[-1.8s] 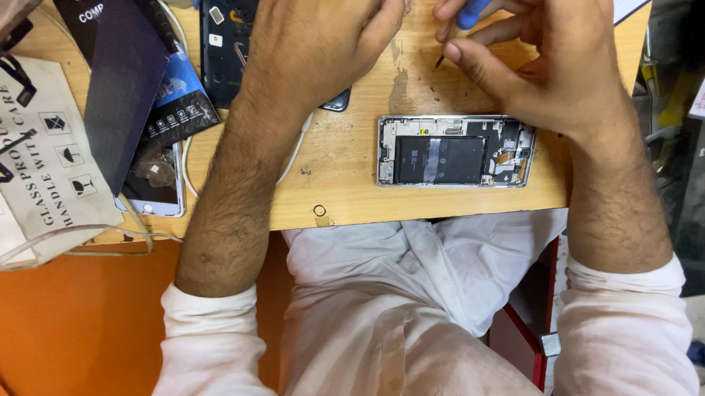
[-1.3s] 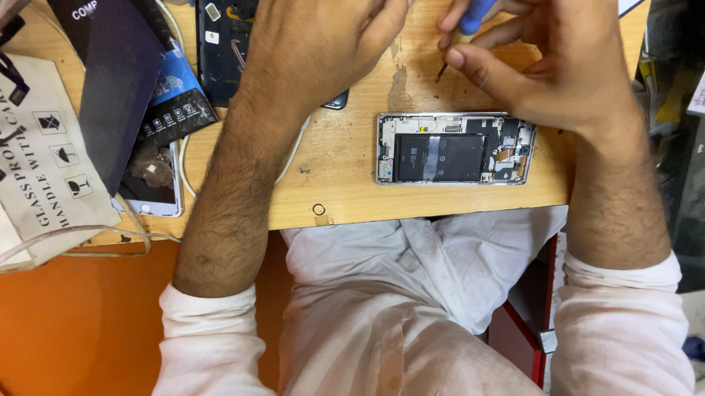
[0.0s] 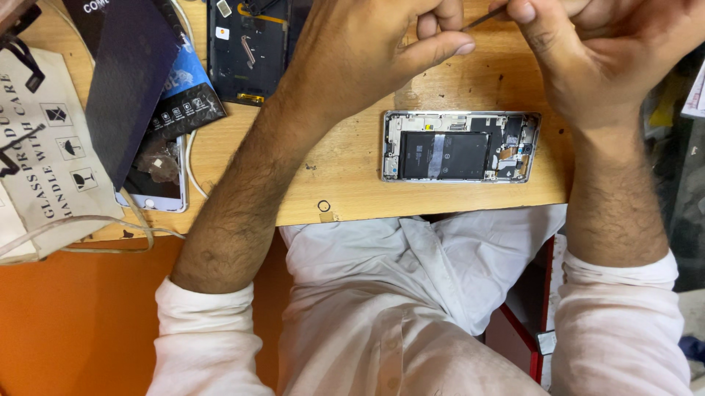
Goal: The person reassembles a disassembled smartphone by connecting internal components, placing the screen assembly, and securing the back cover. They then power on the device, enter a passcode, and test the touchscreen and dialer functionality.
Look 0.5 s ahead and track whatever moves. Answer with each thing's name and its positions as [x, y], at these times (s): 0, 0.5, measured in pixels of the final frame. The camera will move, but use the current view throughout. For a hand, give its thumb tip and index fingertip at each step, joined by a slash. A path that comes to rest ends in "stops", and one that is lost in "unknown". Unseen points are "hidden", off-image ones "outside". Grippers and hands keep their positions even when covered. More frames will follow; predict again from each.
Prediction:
left hand: [462, 44]/[443, 27] [463, 39]/[428, 26]
right hand: [545, 4]/outside [541, 21]/outside

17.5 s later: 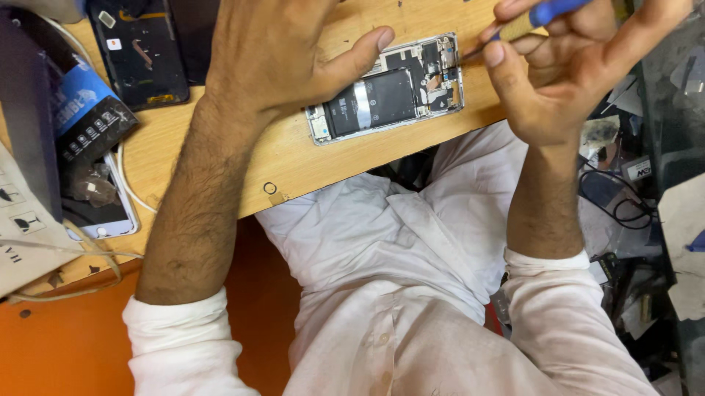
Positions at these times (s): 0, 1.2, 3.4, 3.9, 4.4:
blue-handled precision screwdriver: [520, 24] [490, 45] [473, 76] [502, 73] [495, 70]
right hand: [497, 42]/outside [458, 69]/outside [443, 92]/[529, 58] [464, 91]/[561, 51] [487, 80]/[535, 49]

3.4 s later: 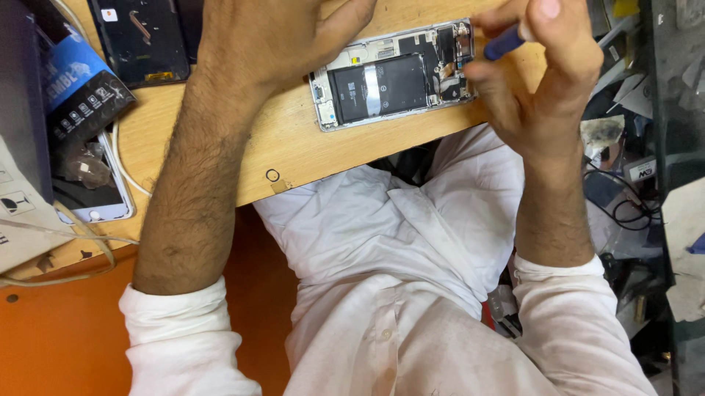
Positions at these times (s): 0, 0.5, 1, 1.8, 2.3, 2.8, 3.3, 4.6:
blue-handled precision screwdriver: [499, 47] [530, 45] [521, 43] outside outside outside outside [503, 1]
right hand: [463, 67]/[566, 23] [486, 67]/[601, 16] [510, 56]/[569, 17] outside outside [484, 15]/outside [528, 11]/outside [480, 10]/outside

